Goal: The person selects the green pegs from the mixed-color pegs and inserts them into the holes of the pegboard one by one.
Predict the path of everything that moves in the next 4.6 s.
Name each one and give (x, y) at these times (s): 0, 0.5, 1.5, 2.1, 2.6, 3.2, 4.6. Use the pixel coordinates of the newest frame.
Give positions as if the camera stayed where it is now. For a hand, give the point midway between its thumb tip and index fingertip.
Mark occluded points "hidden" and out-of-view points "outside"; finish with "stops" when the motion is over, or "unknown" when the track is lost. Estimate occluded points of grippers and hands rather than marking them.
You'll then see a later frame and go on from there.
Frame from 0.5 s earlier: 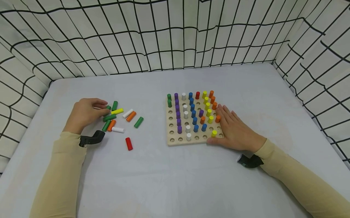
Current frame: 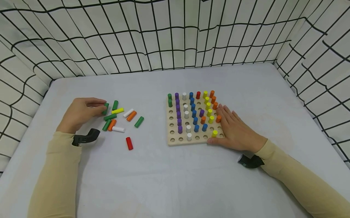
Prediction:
green peg: (106, 108) (105, 106) (108, 103) (123, 102) (135, 100) (150, 103) (170, 109)
left hand: (102, 106) (103, 102) (104, 99) (118, 97) (130, 97) (145, 101) (165, 107)

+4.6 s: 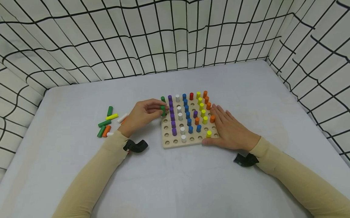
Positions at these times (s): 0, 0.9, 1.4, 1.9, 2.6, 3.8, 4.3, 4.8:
left hand: (158, 109) (158, 110) (159, 110) (158, 110) (144, 107) (101, 100) (100, 102) (101, 105)

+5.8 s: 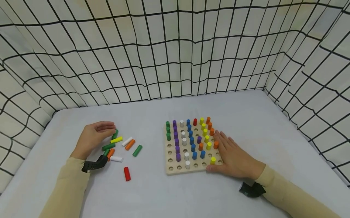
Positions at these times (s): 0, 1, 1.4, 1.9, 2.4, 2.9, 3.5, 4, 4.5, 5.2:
green peg: (115, 134) (114, 134) (114, 134) (112, 130) (111, 128) (111, 128) (112, 126) (114, 126) (118, 127) (127, 128)
left hand: (110, 127) (111, 132) (110, 133) (108, 128) (107, 125) (107, 125) (109, 122) (111, 122) (115, 122) (124, 123)

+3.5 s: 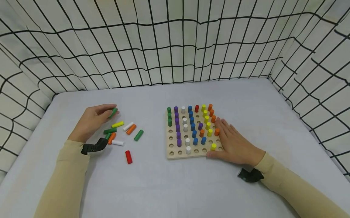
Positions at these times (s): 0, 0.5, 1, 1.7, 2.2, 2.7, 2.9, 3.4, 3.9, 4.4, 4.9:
green peg: (113, 113) (115, 113) (119, 113) (128, 114) (137, 115) (145, 118) (148, 120) (157, 124) (163, 126) (168, 127) (170, 128)
left hand: (110, 108) (112, 108) (116, 108) (125, 110) (133, 110) (142, 114) (145, 116) (154, 119) (160, 122) (164, 124) (165, 126)

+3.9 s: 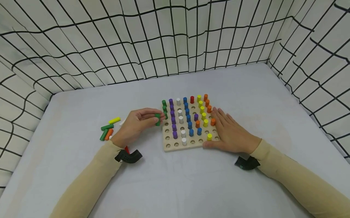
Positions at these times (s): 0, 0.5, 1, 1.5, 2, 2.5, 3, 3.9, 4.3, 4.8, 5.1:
green peg: (157, 120) (163, 121) (165, 122) stops
left hand: (154, 117) (159, 118) (160, 120) (161, 120) (161, 121) (160, 120) (154, 119) (113, 109) (103, 111) (98, 116) (100, 121)

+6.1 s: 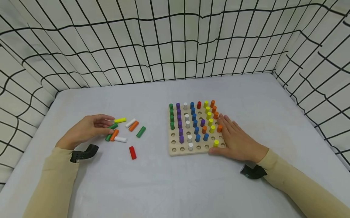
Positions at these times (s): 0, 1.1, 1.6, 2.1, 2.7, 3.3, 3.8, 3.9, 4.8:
green peg: (113, 127) (110, 119) (113, 119) (117, 118) (127, 119) (141, 122) (153, 123) (156, 123) (170, 127)
left hand: (109, 125) (108, 119) (111, 119) (115, 118) (124, 119) (138, 122) (149, 123) (151, 123) (165, 128)

